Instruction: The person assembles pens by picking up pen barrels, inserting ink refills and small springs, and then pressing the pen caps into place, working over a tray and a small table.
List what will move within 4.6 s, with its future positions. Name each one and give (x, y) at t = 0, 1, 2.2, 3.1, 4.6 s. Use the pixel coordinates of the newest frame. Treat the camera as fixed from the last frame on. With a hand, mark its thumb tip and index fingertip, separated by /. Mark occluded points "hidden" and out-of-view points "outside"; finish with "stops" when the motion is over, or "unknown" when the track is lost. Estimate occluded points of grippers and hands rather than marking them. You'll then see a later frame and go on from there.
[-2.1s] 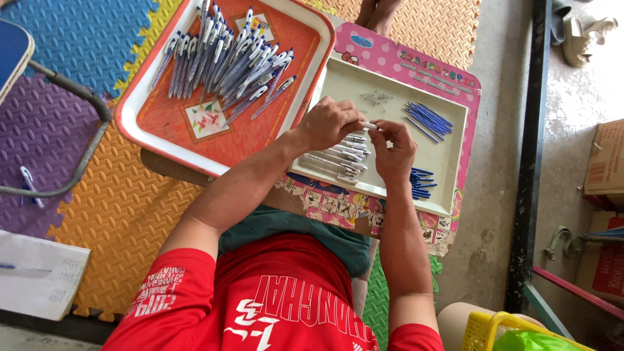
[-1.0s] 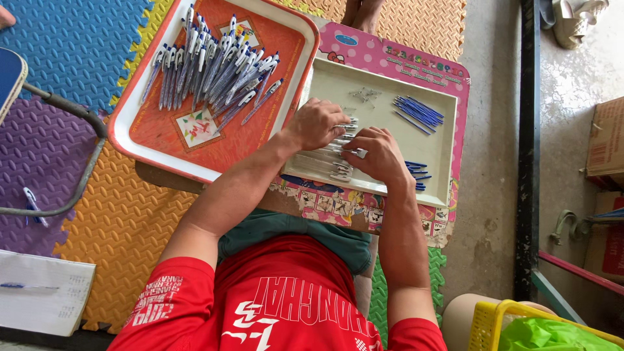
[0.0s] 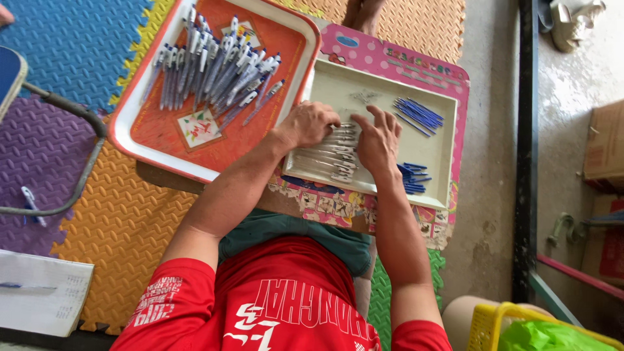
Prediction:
clear pen barrel with white clip: (333, 125) (341, 111) (345, 107) (340, 111) (342, 123)
thin blue ink refill: (412, 125) (412, 125) (412, 125) (404, 122) (371, 130)
left hand: (333, 128)/(336, 127) (337, 115)/(347, 109) (340, 111)/(350, 103) (337, 114)/(347, 106) (342, 126)/(352, 121)
right hand: (365, 130)/(354, 118) (383, 122)/(378, 116) (419, 119)/(419, 115) (415, 129)/(415, 129) (391, 127)/(382, 103)

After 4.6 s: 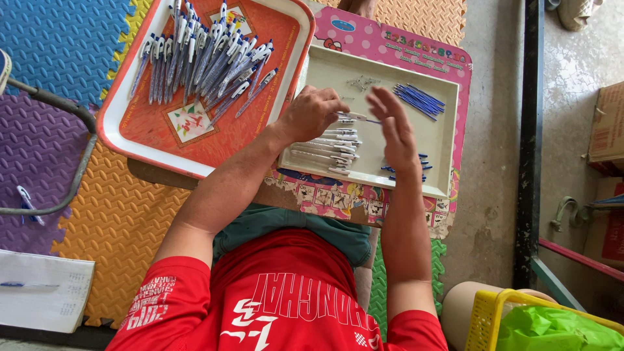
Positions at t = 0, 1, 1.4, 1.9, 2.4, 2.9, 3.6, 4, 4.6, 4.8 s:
blue pen plunger cap: hidden (390, 116) (372, 115) (374, 111) (377, 107) (375, 108) (368, 105) (373, 106) hidden hidden
left hand: (339, 116)/(349, 110) (339, 109)/(347, 103) (339, 113)/(349, 108) (340, 116)/(350, 111) (340, 111)/(349, 106) (341, 115)/(350, 107) (344, 114)/(351, 104) (348, 113)/(350, 101) (232, 43)/(220, 31) (326, 76)/(314, 86)
right hand: (390, 116)/(380, 90) (391, 115)/(387, 113) (376, 113)/(373, 113) (370, 117)/(370, 118) (390, 107)/(382, 96) (385, 107)/(386, 105) (369, 110)/(368, 105) (371, 112)/(377, 101) (353, 123)/(352, 112) (353, 121)/(353, 117)

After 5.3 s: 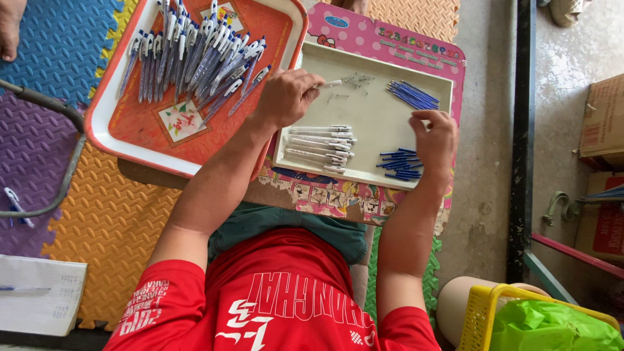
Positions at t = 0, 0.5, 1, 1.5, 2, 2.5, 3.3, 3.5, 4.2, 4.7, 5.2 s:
clear pen barrel with white clip: (319, 86) (318, 86) (317, 86) (323, 99) (328, 107) (328, 99) (327, 100) (328, 100) (326, 100) (325, 104) (332, 112)
thin blue ink refill: hidden hidden hidden hidden hidden hidden hidden (413, 103) (376, 108) (370, 108) (360, 116)
left hand: (321, 90)/(324, 83) (322, 88)/(325, 81) (323, 88)/(325, 80) (328, 100)/(333, 95) (332, 110)/(339, 104) (331, 104)/(337, 97) (329, 103)/(335, 98) (331, 102)/(337, 98) (331, 103)/(336, 97) (330, 106)/(335, 101) (338, 114)/(343, 109)
right hand: (409, 120)/(413, 115) (358, 113)/(355, 96) (342, 113)/(337, 103) (367, 102)/(364, 99) (359, 110)/(356, 105) (396, 131)/(400, 127) (411, 125)/(412, 121) (430, 116)/(431, 113) (400, 111)/(396, 110) (400, 109)/(392, 108) (360, 115)/(364, 108)

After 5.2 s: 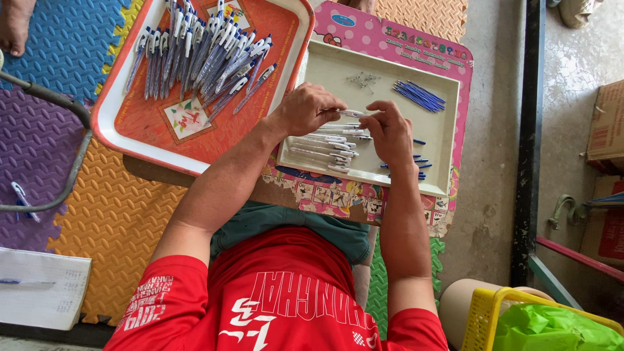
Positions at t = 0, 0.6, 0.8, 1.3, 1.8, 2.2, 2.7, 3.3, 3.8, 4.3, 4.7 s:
clear pen barrel with white clip: (336, 111) (333, 93) (334, 101) (337, 108) (340, 107) (343, 107) (341, 103) (228, 25) hidden hidden hidden
clear pen barrel with white clip: hidden hidden hidden hidden hidden hidden hidden (336, 126) (336, 126) (338, 125) (342, 111)
blue pen plunger cap: (417, 141) (406, 124) (384, 108) (369, 114) (369, 107) (371, 106) (366, 100) (250, 9) hidden hidden hidden
left hand: (342, 113)/(348, 108) (338, 99)/(340, 92) (339, 104)/(343, 98) (341, 112)/(346, 106) (343, 110)/(347, 105) (347, 112)/(350, 105) (343, 107)/(348, 100) (230, 27)/(230, 24) (321, 81)/(316, 88) (340, 128)/(334, 125) (343, 112)/(337, 111)
right hand: (365, 115)/(368, 108) (403, 124)/(405, 121) (386, 110)/(384, 106) (367, 115)/(367, 112) (381, 106)/(371, 100) (377, 106)/(381, 104) (363, 110)/(365, 103) (392, 106)/(392, 100) (363, 113)/(363, 112) (383, 111)/(382, 108) (375, 111)/(373, 114)

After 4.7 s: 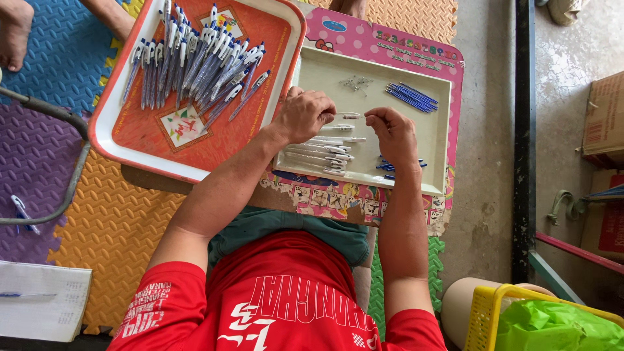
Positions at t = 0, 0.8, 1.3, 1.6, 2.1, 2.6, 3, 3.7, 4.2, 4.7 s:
clear pen barrel with white clip: (336, 115) (339, 116) (335, 108) (335, 102) (331, 100) (331, 101) (336, 111) (328, 99) stops
thin blue ink refill: hidden hidden (398, 103) (396, 107) (378, 110) (375, 110) hidden hidden hidden hidden
bunch of blue plunger caps: (393, 167) (393, 167) (393, 167) (393, 167) (393, 167) (393, 167) (393, 167) (388, 163) (382, 121) (394, 127)
left hand: (337, 116)/(332, 115) (342, 119)/(337, 116) (337, 108)/(337, 106) (337, 105)/(339, 98) (331, 101)/(336, 97) (331, 103)/(335, 98) (336, 113)/(339, 108) (331, 104)/(334, 95) stops
right hand: (368, 114)/(366, 117) (390, 101)/(383, 107) (399, 116)/(403, 106) (400, 114)/(404, 108) (384, 111)/(385, 113) (387, 111)/(384, 111) (364, 115)/(364, 113) (387, 182)/(390, 150) (387, 122)/(389, 110) (388, 100)/(391, 81)

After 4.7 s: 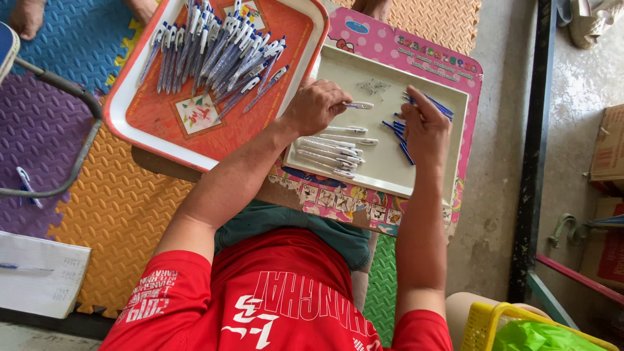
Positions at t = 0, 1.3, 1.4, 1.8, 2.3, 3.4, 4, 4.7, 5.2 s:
clear pen barrel with white clip: (346, 104) (347, 108) (347, 109) (350, 111) (358, 119) hidden hidden hidden hidden
clear pen barrel with white clip: (340, 129) (340, 129) (340, 129) (340, 129) (340, 129) (340, 129) (346, 119) (341, 103) (344, 107)
left hand: (349, 107)/(354, 100) (347, 109)/(353, 106) (347, 110)/(352, 106) (351, 114)/(354, 110) (360, 124)/(364, 119) (224, 43)/(223, 33) (351, 123)/(352, 118) (347, 103)/(353, 99) (350, 106)/(358, 103)
right hand: (406, 106)/(412, 88) (384, 127)/(384, 115) (385, 126)/(384, 115) (386, 116)/(394, 111) (393, 111)/(395, 108) (383, 116)/(387, 104) (383, 114)/(383, 110) (384, 112)/(387, 111) (372, 114)/(373, 113)

